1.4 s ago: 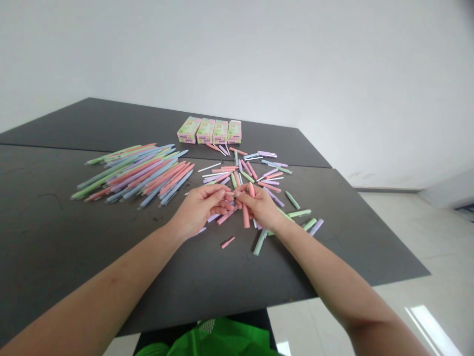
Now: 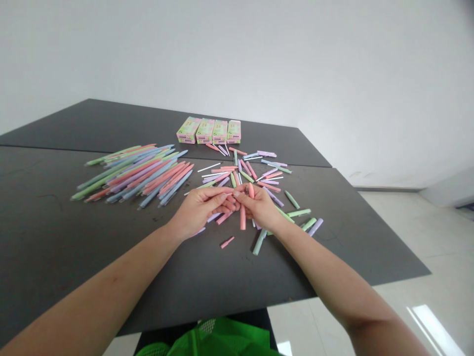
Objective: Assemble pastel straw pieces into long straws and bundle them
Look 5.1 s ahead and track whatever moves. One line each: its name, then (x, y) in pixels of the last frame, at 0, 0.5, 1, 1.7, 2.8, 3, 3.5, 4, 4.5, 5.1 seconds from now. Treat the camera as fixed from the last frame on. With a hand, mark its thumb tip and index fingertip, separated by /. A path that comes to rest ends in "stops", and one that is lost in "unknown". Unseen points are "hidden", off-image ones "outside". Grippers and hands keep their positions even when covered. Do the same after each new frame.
pink tapered tube: (243, 217) (249, 187) (245, 188) (241, 195) (233, 203) (227, 201) (226, 196) hidden hidden hidden
pink straw piece: (251, 192) (270, 179) (267, 181) (261, 184) (253, 187) (257, 184) (281, 178) (278, 181) (258, 189) (263, 183)
thin white inner tube: hidden (257, 208) (254, 211) (253, 216) (250, 220) (253, 213) (256, 194) (247, 187) (237, 195) (236, 189)
left hand: (233, 197)/(236, 193) (231, 202)/(234, 198) (233, 202)/(235, 199) (236, 206)/(234, 205) (235, 207)/(241, 199) (231, 202)/(239, 196) (228, 199)/(231, 197) (230, 201)/(233, 201) (230, 203)/(236, 201) (228, 199)/(233, 193)
right hand: (233, 194)/(233, 198) (256, 175)/(256, 177) (252, 177)/(251, 181) (246, 180)/(247, 186) (238, 186)/(236, 190) (243, 183)/(239, 188) (266, 167)/(252, 176) (264, 170)/(255, 181) (244, 185)/(230, 193) (251, 182)/(244, 179)

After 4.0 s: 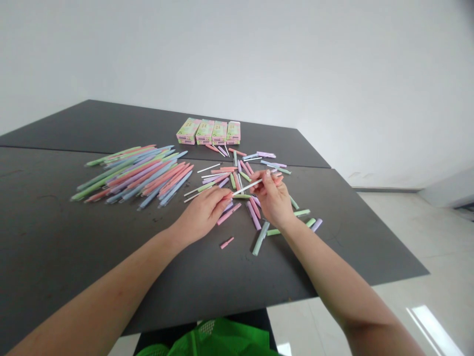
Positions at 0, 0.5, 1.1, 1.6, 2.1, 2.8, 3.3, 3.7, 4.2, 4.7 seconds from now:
pink straw piece: (278, 181) (257, 189) (263, 184) (270, 178) (261, 179) (251, 185) (248, 192) (246, 196) (243, 197) (239, 199)
thin white inner tube: (247, 187) (237, 195) (236, 190) (238, 189) (236, 191) (236, 193) hidden hidden hidden hidden
right hand: (264, 171)/(255, 181) (244, 186)/(230, 193) (251, 182)/(244, 180) (278, 164)/(268, 178) (268, 172)/(261, 176) (258, 180)/(250, 183) (240, 197)/(240, 193) (237, 198)/(238, 200) (241, 204)/(240, 191) (241, 193)/(244, 209)

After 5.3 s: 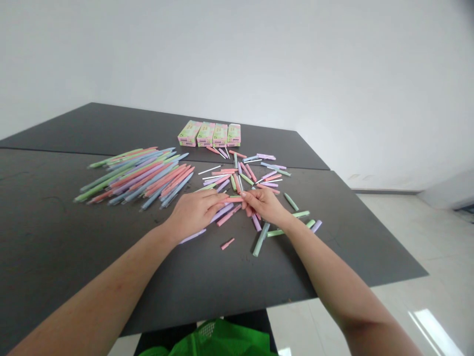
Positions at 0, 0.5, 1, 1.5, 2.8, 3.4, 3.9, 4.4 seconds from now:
pink straw piece: (239, 200) (237, 198) (239, 198) (237, 200) hidden hidden hidden (253, 188)
left hand: (225, 204)/(233, 199) (223, 203)/(230, 198) (223, 203)/(232, 197) (221, 203)/(228, 199) (196, 185)/(204, 177) (215, 201)/(221, 193) stops
right hand: (242, 193)/(243, 210) (241, 198)/(241, 199) (238, 202)/(237, 196) (235, 201)/(236, 203) (268, 181)/(262, 177) (264, 191)/(253, 185) (258, 185)/(254, 183) (262, 176)/(259, 177)

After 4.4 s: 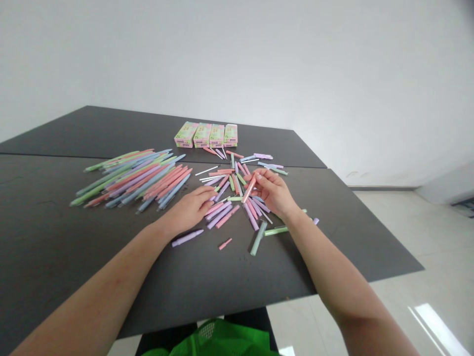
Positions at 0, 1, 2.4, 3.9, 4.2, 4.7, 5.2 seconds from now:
pink straw piece: (250, 188) (232, 193) (214, 180) (209, 179) (209, 179) (208, 179) (203, 172)
left hand: (213, 201)/(219, 195) (213, 198)/(224, 192) (206, 186)/(209, 188) (202, 187)/(202, 194) (203, 188)/(203, 194) (202, 186)/(202, 194) (197, 181)/(197, 190)
right hand: (257, 176)/(255, 176) (239, 189)/(241, 191) (264, 191)/(266, 193) (250, 213)/(249, 206) (249, 205)/(248, 199) (273, 211)/(276, 215) (276, 216)/(278, 221)

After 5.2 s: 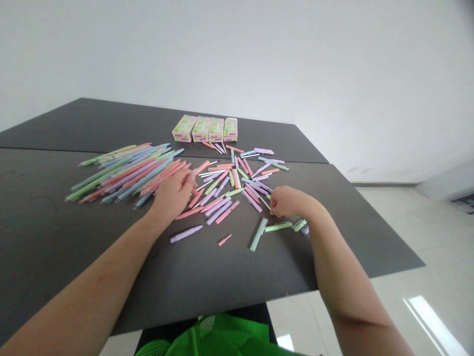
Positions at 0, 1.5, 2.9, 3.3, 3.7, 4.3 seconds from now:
pink straw piece: (201, 167) (218, 183) (228, 196) (226, 195) (226, 195) (222, 188)
left hand: (195, 176)/(196, 186) (208, 188)/(212, 192) (214, 200)/(223, 197) (215, 198)/(223, 196) (213, 198)/(221, 196) (210, 192)/(216, 191)
right hand: (276, 212)/(278, 217) (229, 168)/(226, 166) (244, 167)/(246, 168) (236, 170)/(235, 174) (270, 161)/(267, 158) (268, 168)/(263, 165)

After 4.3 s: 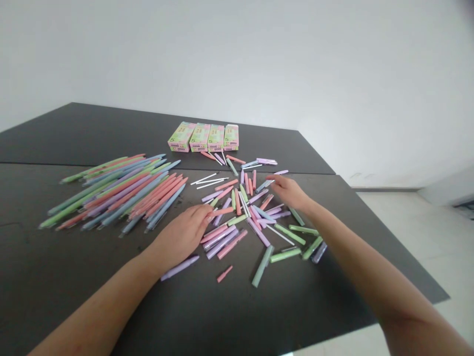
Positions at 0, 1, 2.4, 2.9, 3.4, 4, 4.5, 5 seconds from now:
pink straw piece: (223, 211) (215, 196) (217, 199) (218, 201) stops
gray-green cap piece: (296, 216) (296, 216) (296, 216) (332, 204) hidden hidden hidden hidden
left hand: (209, 218)/(216, 214) (204, 208)/(208, 209) (207, 211)/(209, 207) (209, 213)/(210, 209) stops
right hand: (274, 184)/(267, 179) (250, 217)/(242, 208) unknown

